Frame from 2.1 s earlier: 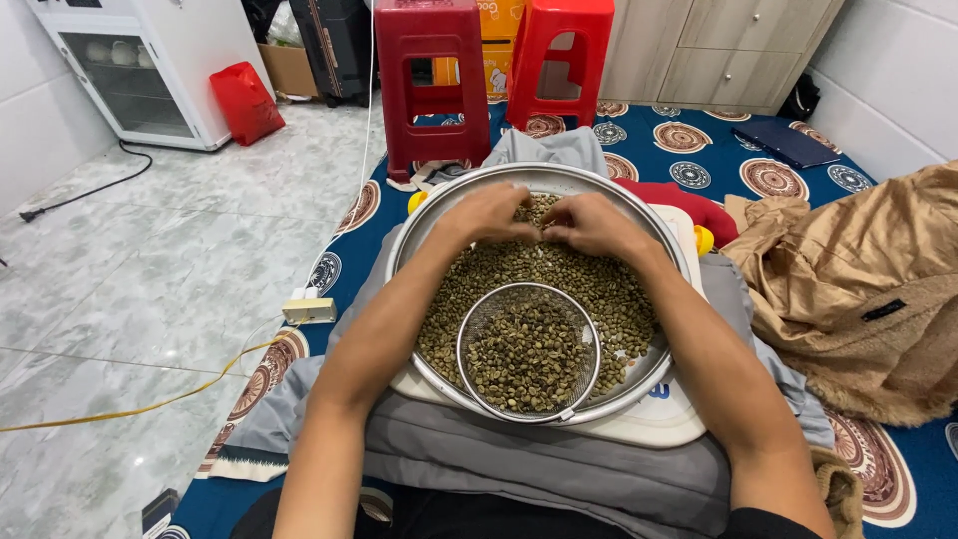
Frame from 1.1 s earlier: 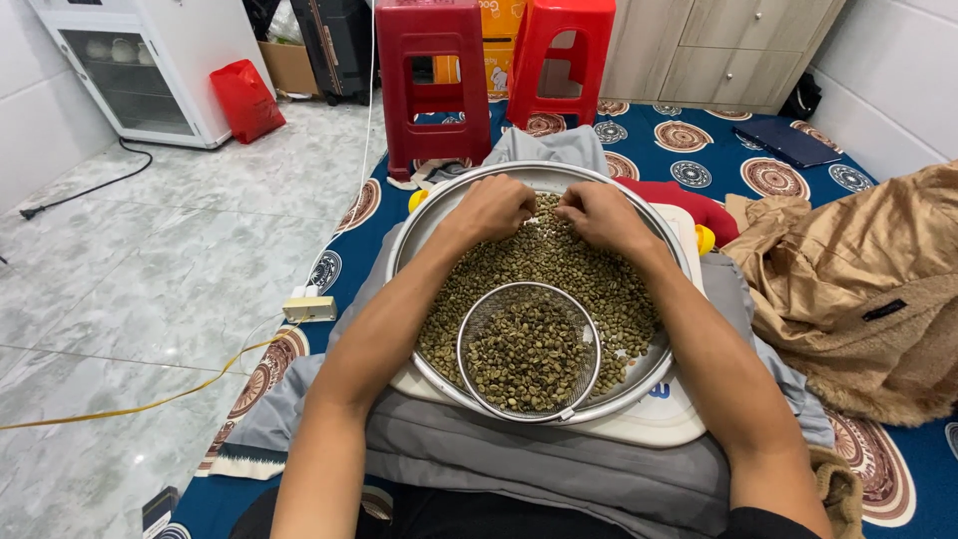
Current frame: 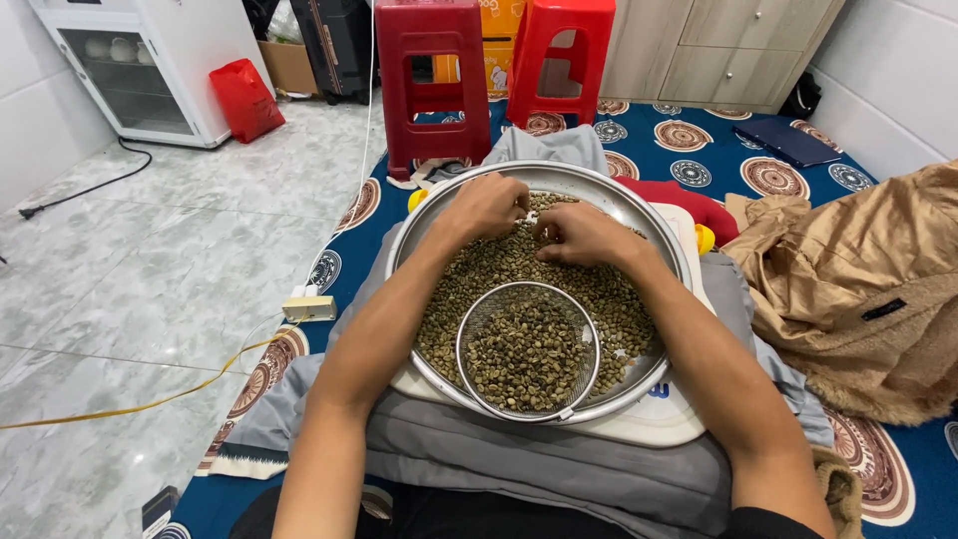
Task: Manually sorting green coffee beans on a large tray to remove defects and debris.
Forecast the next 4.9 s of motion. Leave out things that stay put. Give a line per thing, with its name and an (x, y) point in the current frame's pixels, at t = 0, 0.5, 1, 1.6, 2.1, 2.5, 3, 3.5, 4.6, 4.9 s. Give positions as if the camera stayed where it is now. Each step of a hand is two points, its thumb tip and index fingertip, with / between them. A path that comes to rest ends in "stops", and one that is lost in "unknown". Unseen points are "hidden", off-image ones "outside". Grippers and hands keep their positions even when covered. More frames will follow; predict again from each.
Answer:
left hand: (521, 215)/(520, 213) (506, 234)/(505, 234) (512, 205)/(513, 205) (595, 273)/(605, 242) (537, 220)/(543, 222) (535, 206)/(537, 207) (536, 207)/(538, 208) (550, 210)/(544, 210) (539, 237)/(545, 232) (530, 211)/(531, 208)
right hand: (540, 258)/(539, 241) (565, 224)/(563, 223) (564, 213)/(561, 212) (605, 205)/(608, 195) (563, 241)/(556, 221) (575, 215)/(572, 206) (586, 215)/(579, 210) (586, 216)/(577, 209) (573, 222)/(573, 206) (569, 228)/(564, 219)

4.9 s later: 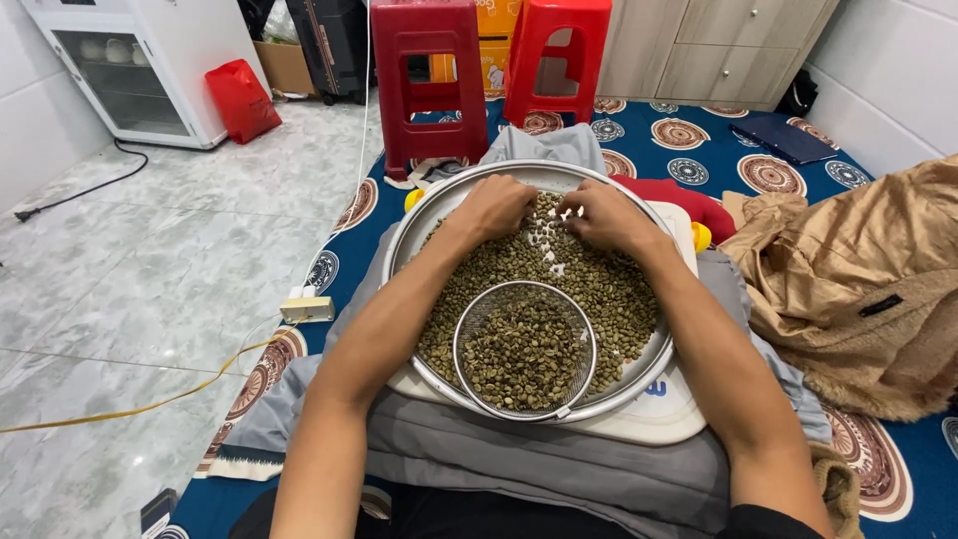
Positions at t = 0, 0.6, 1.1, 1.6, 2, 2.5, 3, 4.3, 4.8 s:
left hand: (527, 209)/(528, 206) (529, 205)/(533, 204) (549, 224)/(551, 218) (543, 212)/(535, 209) (555, 244)/(553, 252) (530, 208)/(532, 204) (535, 209)/(534, 210) (520, 222)/(520, 221) (526, 236)/(523, 232)
right hand: (566, 226)/(562, 217) (566, 198)/(565, 196) (578, 231)/(573, 222) (580, 214)/(579, 208) (562, 230)/(562, 227) (580, 213)/(579, 211) (587, 207)/(582, 201) (550, 221)/(550, 225) (554, 234)/(556, 235)

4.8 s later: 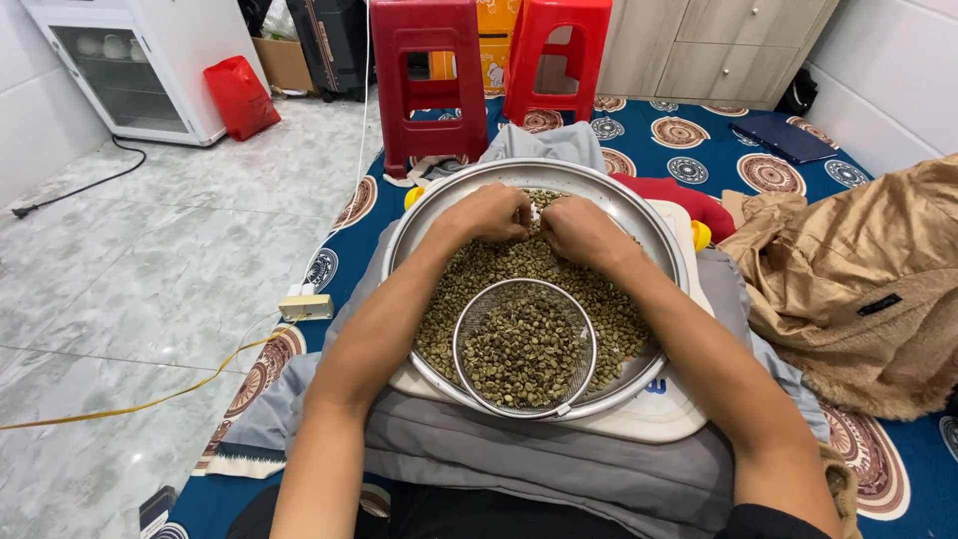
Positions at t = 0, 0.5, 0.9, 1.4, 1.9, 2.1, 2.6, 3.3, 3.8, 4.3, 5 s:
round metal mesh sieve with coffee beans: (524, 347) (524, 347) (524, 347) (524, 347) (524, 347) (524, 347) (524, 347) (524, 347) (524, 347) (524, 347) (529, 311)
left hand: (526, 233)/(522, 229) (526, 210)/(526, 212) (528, 209)/(527, 207) (530, 222)/(527, 219) (526, 217)/(532, 214) (532, 225)/(537, 226) (532, 211)/(540, 208) (532, 229)/(533, 221) (447, 289)/(470, 298) (514, 239)/(538, 241) (507, 260)/(512, 268)
right hand: (554, 231)/(555, 232) (533, 271)/(530, 278) (542, 220)/(542, 221) (563, 272)/(562, 256) (571, 221)/(570, 217) (573, 210)/(568, 203) (579, 216)/(572, 214) (567, 247)/(565, 239) (626, 327)/(607, 340) (559, 238)/(546, 241) (668, 372)/(658, 375)

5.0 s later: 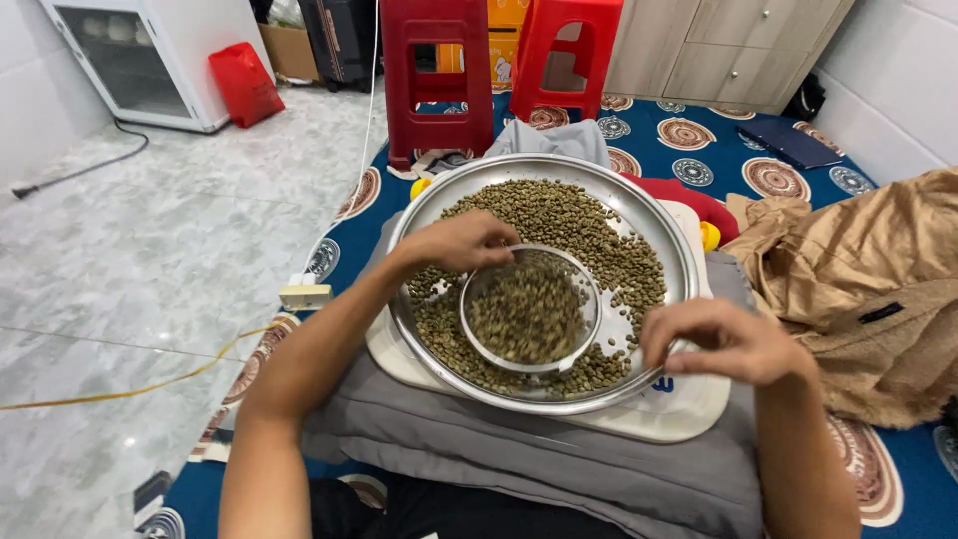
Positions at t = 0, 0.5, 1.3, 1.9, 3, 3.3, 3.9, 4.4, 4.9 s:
round metal mesh sieve with coffee beans: (530, 308) (522, 227) (534, 350) stops
left hand: (509, 257)/(514, 265) (481, 201)/(490, 204) (507, 242)/(508, 240) (512, 216)/(521, 210) (512, 214)/(514, 212) (549, 256)/(549, 250) (510, 214)/(508, 216) (508, 216)/(503, 214) (515, 237)/(511, 233)
right hand: (670, 370)/(660, 372) (520, 331)/(483, 310) (550, 193)/(552, 126) (528, 251)/(529, 227) (552, 233)/(547, 224) (561, 222)/(558, 213) (561, 217)/(554, 212) (559, 216)/(561, 216) (549, 241)/(541, 227)

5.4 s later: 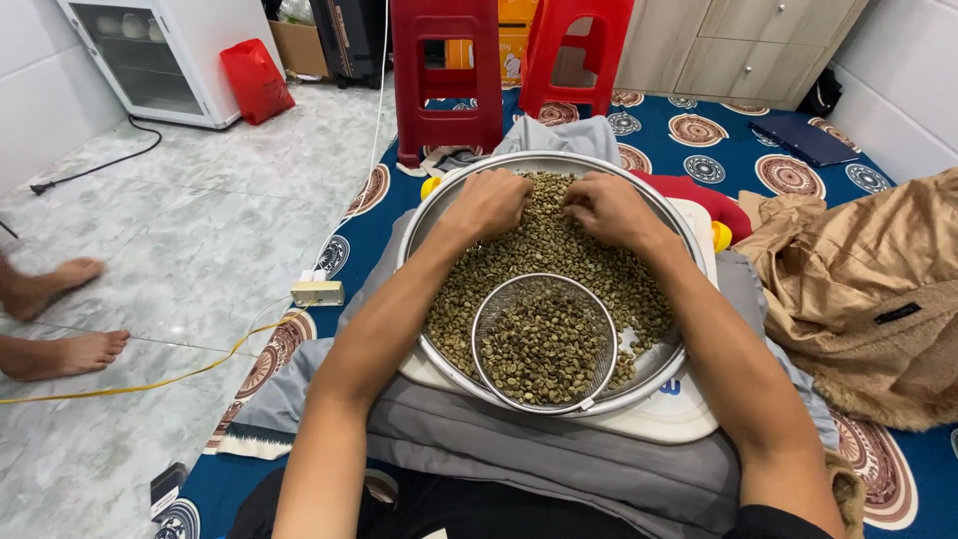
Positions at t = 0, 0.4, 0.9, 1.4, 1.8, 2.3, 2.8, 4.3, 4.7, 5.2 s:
left hand: (525, 202)/(520, 205) (511, 200)/(515, 200) (543, 235)/(544, 202) (515, 202)/(515, 197) (521, 206)/(521, 204) (532, 259)/(535, 240) (521, 208)/(520, 209) (526, 222)/(527, 217) (531, 205)/(529, 214) (571, 262)/(565, 270)
right hand: (568, 210)/(567, 205) (575, 200)/(576, 205) (553, 287)/(554, 291) (568, 224)/(568, 220) (573, 214)/(576, 209) (588, 207)/(587, 208) (579, 227)/(575, 217) (550, 226)/(547, 213) (573, 211)/(569, 207) (561, 208)/(554, 205)

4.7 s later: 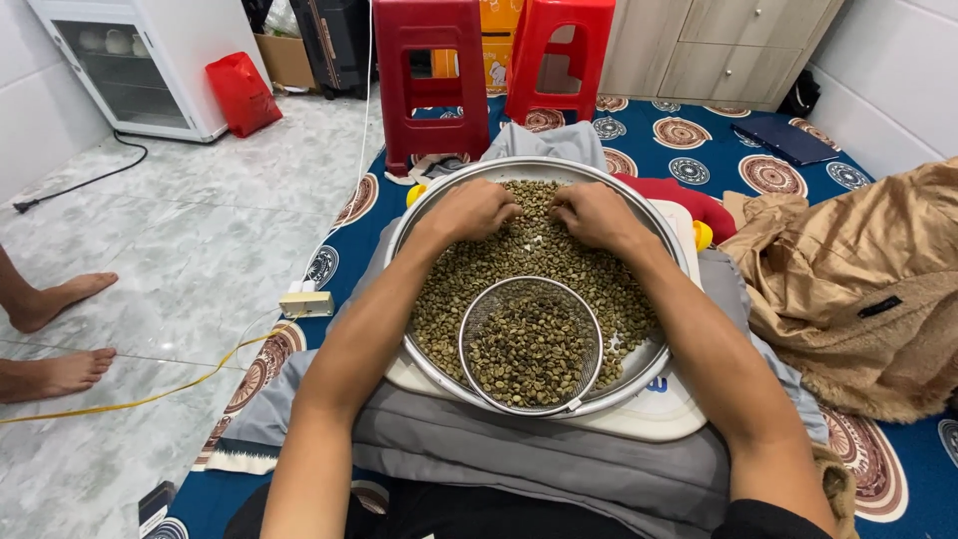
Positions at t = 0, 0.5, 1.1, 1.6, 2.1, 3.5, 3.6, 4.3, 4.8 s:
left hand: (514, 210)/(512, 219) (553, 264)/(548, 273) (528, 228)/(533, 222) (520, 212)/(520, 211) (517, 211)/(521, 210) (503, 238)/(501, 226) (510, 258)/(510, 237) (514, 214)/(506, 221) (508, 213)/(513, 219)
right hand: (556, 215)/(552, 211) (544, 212)/(537, 210) (543, 242)/(550, 215) (561, 216)/(555, 215) (556, 219)/(550, 214) (541, 226)/(539, 226) (532, 253)/(526, 252) (553, 249)/(559, 238) (553, 218)/(548, 213)

